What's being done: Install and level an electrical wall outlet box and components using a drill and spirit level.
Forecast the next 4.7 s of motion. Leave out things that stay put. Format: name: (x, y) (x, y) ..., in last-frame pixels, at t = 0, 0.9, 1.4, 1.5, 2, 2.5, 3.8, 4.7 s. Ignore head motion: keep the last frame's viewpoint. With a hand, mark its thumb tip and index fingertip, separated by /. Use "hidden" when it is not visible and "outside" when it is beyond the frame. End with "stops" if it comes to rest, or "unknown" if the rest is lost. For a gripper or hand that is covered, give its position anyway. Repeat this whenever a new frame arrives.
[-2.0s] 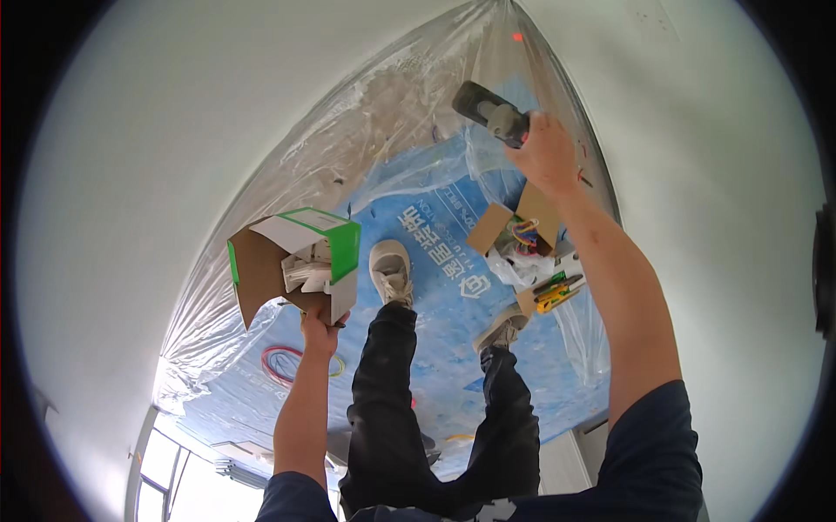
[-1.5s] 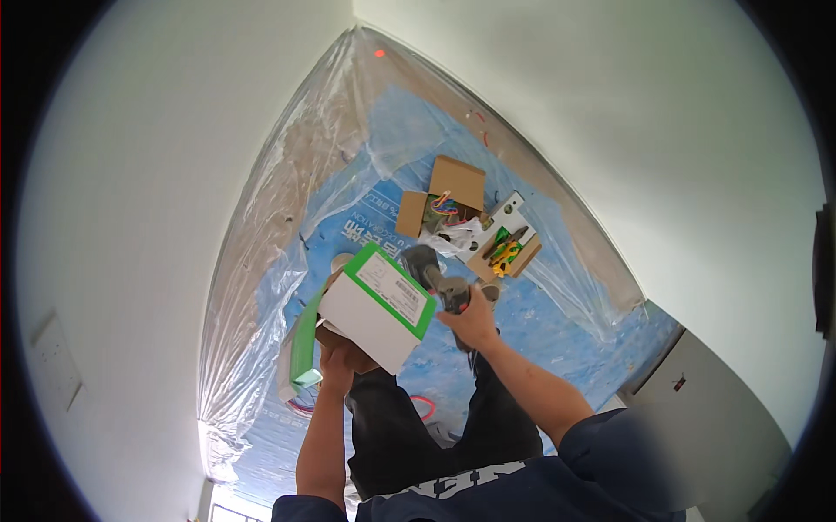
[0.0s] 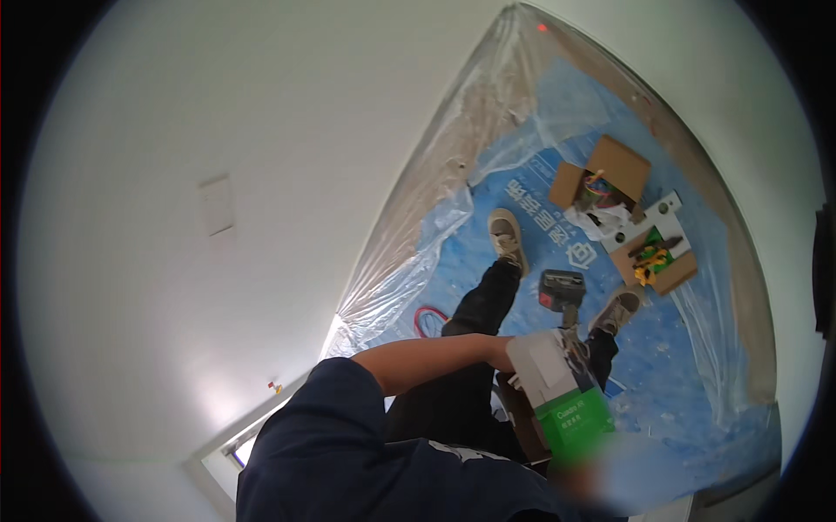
green and white cardboard box: (559, 398) (511, 378) (479, 374) (476, 373) (471, 341) (612, 340) hidden hidden
gray cordless drill: (566, 303) (539, 295) (510, 275) (507, 275) (496, 269) hidden hidden hidden
white spirit level: (643, 222) (643, 222) (643, 222) (643, 222) (643, 244) (611, 495) outside outside
green-handled pliers: hidden (522, 312) (489, 297) (486, 294) hidden hidden hidden hidden
left hand: (526, 374)/(540, 368) (505, 342)/(515, 341) (483, 316)/(490, 311) (469, 313)/(476, 309) (444, 282)/(457, 282) (607, 310)/(606, 301) unknown
right hand: (560, 347)/(537, 338) (529, 322)/(519, 313) (598, 258)/(600, 259) (591, 246)/(592, 247) (634, 289)/(631, 293) (583, 498)/(584, 491) outside/(607, 519) outside

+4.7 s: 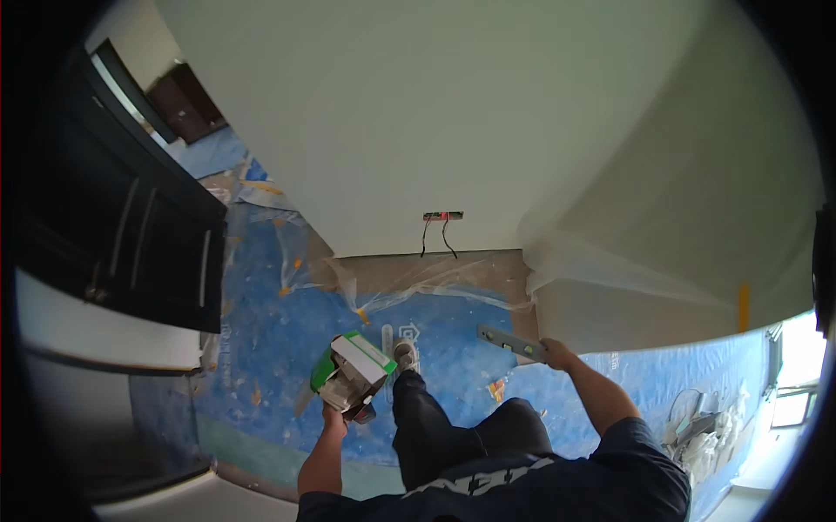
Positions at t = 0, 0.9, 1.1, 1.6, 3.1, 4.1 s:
green and white cardboard box: (350, 373) (348, 306) (355, 309) (359, 294) (493, 287) (461, 255)
gray cordless drill: (362, 412) (361, 336) (359, 337) (350, 334) (343, 343) (356, 321)
white spirit level: (513, 345) (430, 302) (430, 290) stops
green-handled pliers: hidden hidden hidden hidden (327, 362) (427, 282)
left hand: (326, 391)/(333, 388) (329, 318)/(334, 316) (335, 310)/(339, 310) (330, 308)/(331, 312) (341, 364)/(338, 367) (422, 285)/(422, 280)
right hand: (539, 353)/(540, 348) (450, 299)/(452, 298) (408, 300)/(409, 286) (382, 282)/(380, 281) (533, 292)/(532, 291) (486, 266)/(484, 260)

